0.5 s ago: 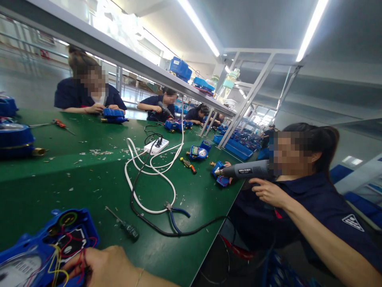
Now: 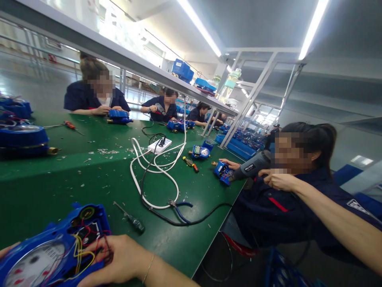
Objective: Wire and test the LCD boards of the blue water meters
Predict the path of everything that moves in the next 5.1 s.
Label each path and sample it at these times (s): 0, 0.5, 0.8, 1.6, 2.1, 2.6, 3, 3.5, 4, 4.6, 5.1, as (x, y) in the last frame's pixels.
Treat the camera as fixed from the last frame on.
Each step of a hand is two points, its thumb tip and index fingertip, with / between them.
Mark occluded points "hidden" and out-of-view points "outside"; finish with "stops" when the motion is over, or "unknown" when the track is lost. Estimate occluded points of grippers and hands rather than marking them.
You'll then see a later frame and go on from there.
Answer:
blue water meter body with brass fittings: (51, 255) (42, 265) (32, 268) (35, 281) outside outside outside stops
right hand: outside/(81, 257) (98, 270)/(115, 245) (101, 272)/(111, 259) outside outside outside outside outside outside outside outside

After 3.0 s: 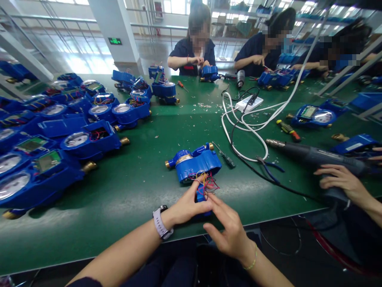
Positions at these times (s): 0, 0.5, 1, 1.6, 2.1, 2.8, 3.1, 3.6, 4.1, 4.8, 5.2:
wired LCD board in blue housing: (204, 199) (206, 201) (210, 198) (213, 194) (215, 197) (206, 202) (206, 201) (204, 201) (205, 200) (209, 202) (208, 199)
left hand: (214, 205)/(211, 180) (201, 184)/(215, 190) (210, 203)/(219, 187) (208, 200)/(217, 181) (209, 188)/(218, 190) (200, 176)/(205, 181) (204, 180)/(210, 182) (207, 188)/(209, 185) (205, 183)/(209, 181) (207, 183)/(213, 181) (201, 176)/(213, 181)
right hand: (207, 220)/(207, 197) (211, 210)/(217, 186) (215, 208)/(225, 186) (219, 204)/(227, 185) (220, 207)/(224, 186) (215, 211)/(211, 198) (214, 210)/(209, 196) (213, 209)/(207, 197) (213, 208)/(209, 194) (216, 200)/(211, 184) (213, 208)/(218, 178)

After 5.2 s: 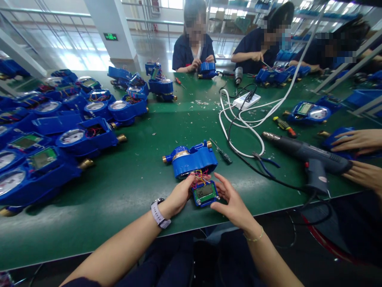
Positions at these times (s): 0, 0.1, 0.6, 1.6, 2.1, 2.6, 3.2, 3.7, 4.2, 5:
blue water meter body with brass fittings: (193, 160) (193, 160) (193, 160) (193, 160) (194, 159) (188, 149) stops
wired LCD board in blue housing: (205, 194) (205, 193) (212, 187) (212, 190) (206, 183) (200, 166) (202, 172) stops
left hand: (197, 172)/(209, 177) (197, 171)/(210, 175) (207, 185)/(215, 174) (207, 193)/(216, 182) (203, 183)/(209, 172) (200, 165)/(200, 155) (197, 168)/(204, 163) (194, 168)/(204, 162) (194, 166)/(203, 162) (195, 169)/(204, 162)
right hand: (209, 202)/(214, 174) (205, 205)/(219, 172) (209, 198)/(223, 173) (207, 203)/(222, 176) (210, 199)/(220, 177) (216, 183)/(219, 167) (204, 182)/(210, 163) (200, 185)/(208, 163) (201, 184)/(208, 162) (203, 183)/(208, 164)

